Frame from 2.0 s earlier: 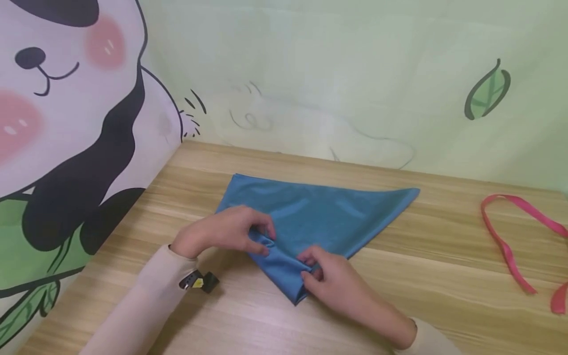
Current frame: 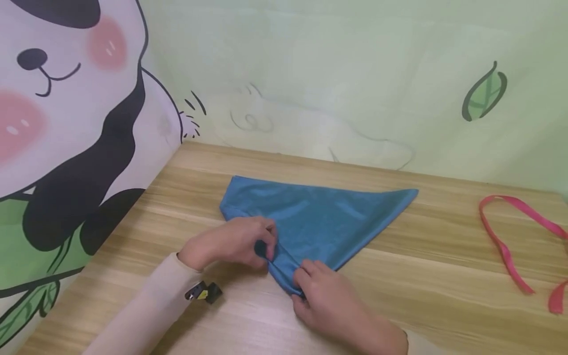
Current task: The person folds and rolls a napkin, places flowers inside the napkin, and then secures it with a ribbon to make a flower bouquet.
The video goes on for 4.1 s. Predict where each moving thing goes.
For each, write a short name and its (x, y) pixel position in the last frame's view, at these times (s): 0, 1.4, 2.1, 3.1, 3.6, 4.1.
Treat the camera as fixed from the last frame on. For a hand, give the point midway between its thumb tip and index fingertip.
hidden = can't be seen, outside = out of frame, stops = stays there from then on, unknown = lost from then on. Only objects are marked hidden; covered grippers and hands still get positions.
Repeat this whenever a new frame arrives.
blue satin napkin: (306, 225) (303, 238) (304, 238) (303, 236) (302, 239) (303, 245)
left hand: (264, 255) (276, 247) (278, 251) (270, 263) (273, 251) (283, 250)
right hand: (292, 284) (295, 268) (298, 271) (289, 292) (294, 275) (301, 267)

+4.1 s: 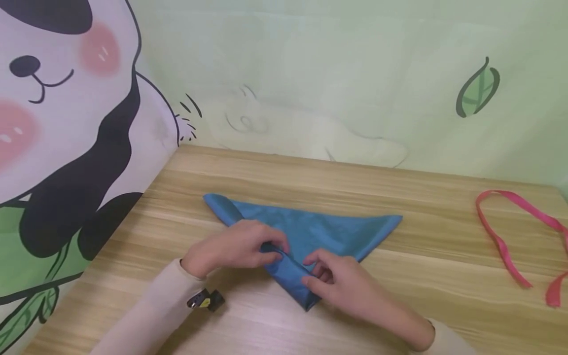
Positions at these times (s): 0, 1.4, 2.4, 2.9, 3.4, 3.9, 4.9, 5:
blue satin napkin: (300, 245) (303, 243) (297, 253) (292, 272) (293, 274) (302, 263) stops
left hand: (281, 250) (284, 270) (283, 251) (288, 254) (290, 257) (287, 276) (288, 257) (288, 254)
right hand: (298, 267) (297, 284) (301, 268) (302, 267) (310, 271) (309, 278) (310, 265) (310, 263)

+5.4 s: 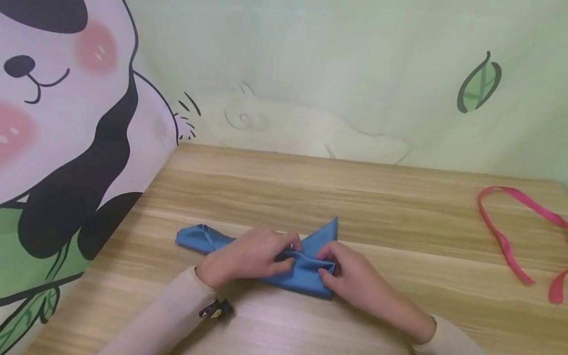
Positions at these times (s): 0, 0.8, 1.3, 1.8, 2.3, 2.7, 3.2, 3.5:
blue satin napkin: (296, 269) (299, 270) (288, 266) (297, 265) (295, 266) (293, 273) (283, 265) (286, 266)
left hand: (292, 249) (291, 262) (288, 267) (290, 255) (292, 248) (293, 250) (289, 262) (283, 265)
right hand: (312, 259) (313, 265) (310, 277) (313, 263) (314, 256) (315, 257) (313, 257) (314, 264)

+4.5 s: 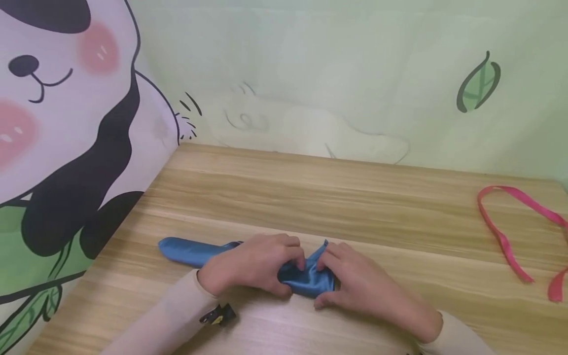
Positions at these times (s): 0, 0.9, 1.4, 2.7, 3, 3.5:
blue satin napkin: (288, 273) (290, 271) (276, 276) (289, 251) (289, 245) (294, 244)
left hand: (292, 273) (297, 246) (299, 250) (282, 248) (276, 228) (280, 219)
right hand: (309, 276) (314, 253) (315, 255) (310, 264) (307, 264) (306, 271)

